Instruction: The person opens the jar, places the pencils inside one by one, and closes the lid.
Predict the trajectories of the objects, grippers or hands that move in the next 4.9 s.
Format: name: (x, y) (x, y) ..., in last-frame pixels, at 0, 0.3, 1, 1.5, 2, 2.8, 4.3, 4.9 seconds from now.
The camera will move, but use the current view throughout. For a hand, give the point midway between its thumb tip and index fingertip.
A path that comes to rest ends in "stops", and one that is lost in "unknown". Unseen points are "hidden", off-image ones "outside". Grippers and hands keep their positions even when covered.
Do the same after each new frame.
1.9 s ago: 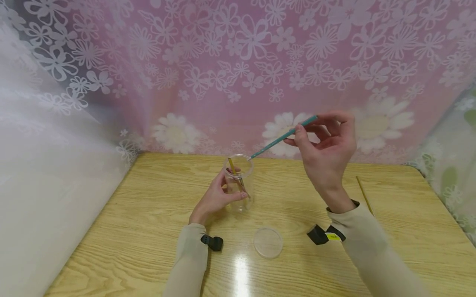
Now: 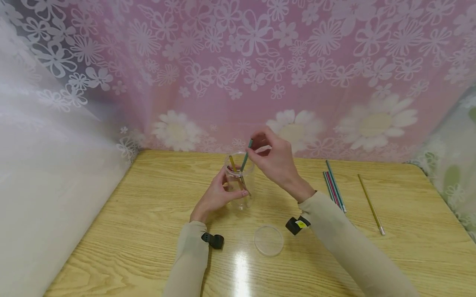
teal pencil: (244, 163) (243, 167) (242, 172) (241, 174) stops
right hand: (254, 145) (252, 149) (248, 158) (247, 160) (251, 159) (260, 162) (337, 163) (352, 170)

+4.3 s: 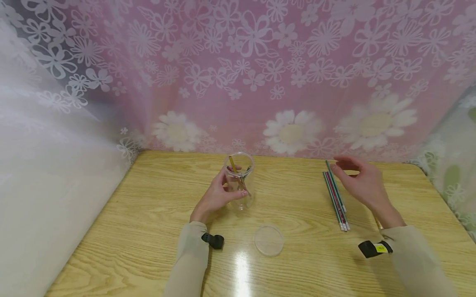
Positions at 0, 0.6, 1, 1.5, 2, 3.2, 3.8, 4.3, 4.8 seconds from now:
yellow pencil: (373, 210) (373, 210) (373, 210) (373, 210) (371, 205) (369, 202) (358, 187) (356, 170) (355, 165)
right hand: (336, 163) (352, 170) (360, 171) (364, 175) (364, 179) (369, 169) (370, 156) (381, 146) (387, 142)

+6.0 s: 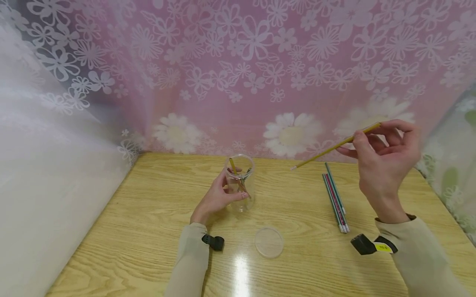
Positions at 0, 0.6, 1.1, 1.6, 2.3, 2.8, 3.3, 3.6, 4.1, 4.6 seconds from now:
yellow pencil: (335, 147) (325, 137) (310, 130) (296, 130) (274, 141) (263, 147) (253, 153) (249, 157) (245, 163) (240, 169)
right hand: (371, 131) (361, 121) (349, 112) (330, 113) (299, 124) (285, 130) (274, 136) (268, 140) (259, 146) (248, 157)

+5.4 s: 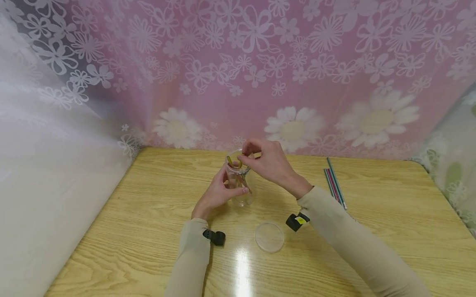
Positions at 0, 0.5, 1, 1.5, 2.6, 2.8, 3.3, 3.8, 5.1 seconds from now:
teal pencil: (337, 183) (337, 183) (337, 183) (337, 183) (337, 183) (337, 183) (337, 183) (340, 188) (357, 203)
right hand: (246, 157) (245, 157) (249, 151) (263, 150) (329, 156) (335, 158) (337, 163) (340, 167) (359, 177)

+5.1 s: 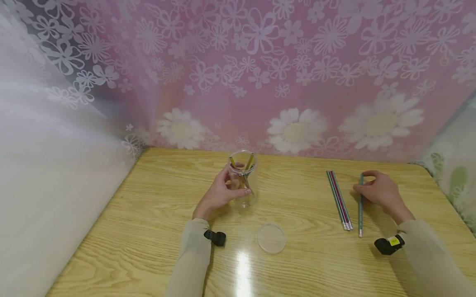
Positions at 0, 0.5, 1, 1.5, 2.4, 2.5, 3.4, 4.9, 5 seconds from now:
teal pencil: (361, 205) (366, 200) (368, 194) (364, 185) (362, 154) (361, 152) (354, 132) (329, 124) (325, 123)
right hand: (362, 180) (372, 173) (377, 165) (382, 158) (389, 131) (389, 129) (392, 112) (368, 105) (364, 105)

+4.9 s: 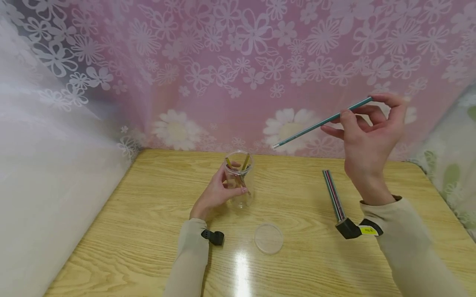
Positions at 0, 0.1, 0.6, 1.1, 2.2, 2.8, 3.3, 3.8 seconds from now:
teal pencil: (322, 124) (318, 123) (302, 124) (289, 126) (260, 139) (248, 149) (239, 160) (236, 163)
right hand: (360, 105) (356, 104) (337, 105) (320, 107) (283, 121) (265, 130) (248, 142) (242, 147)

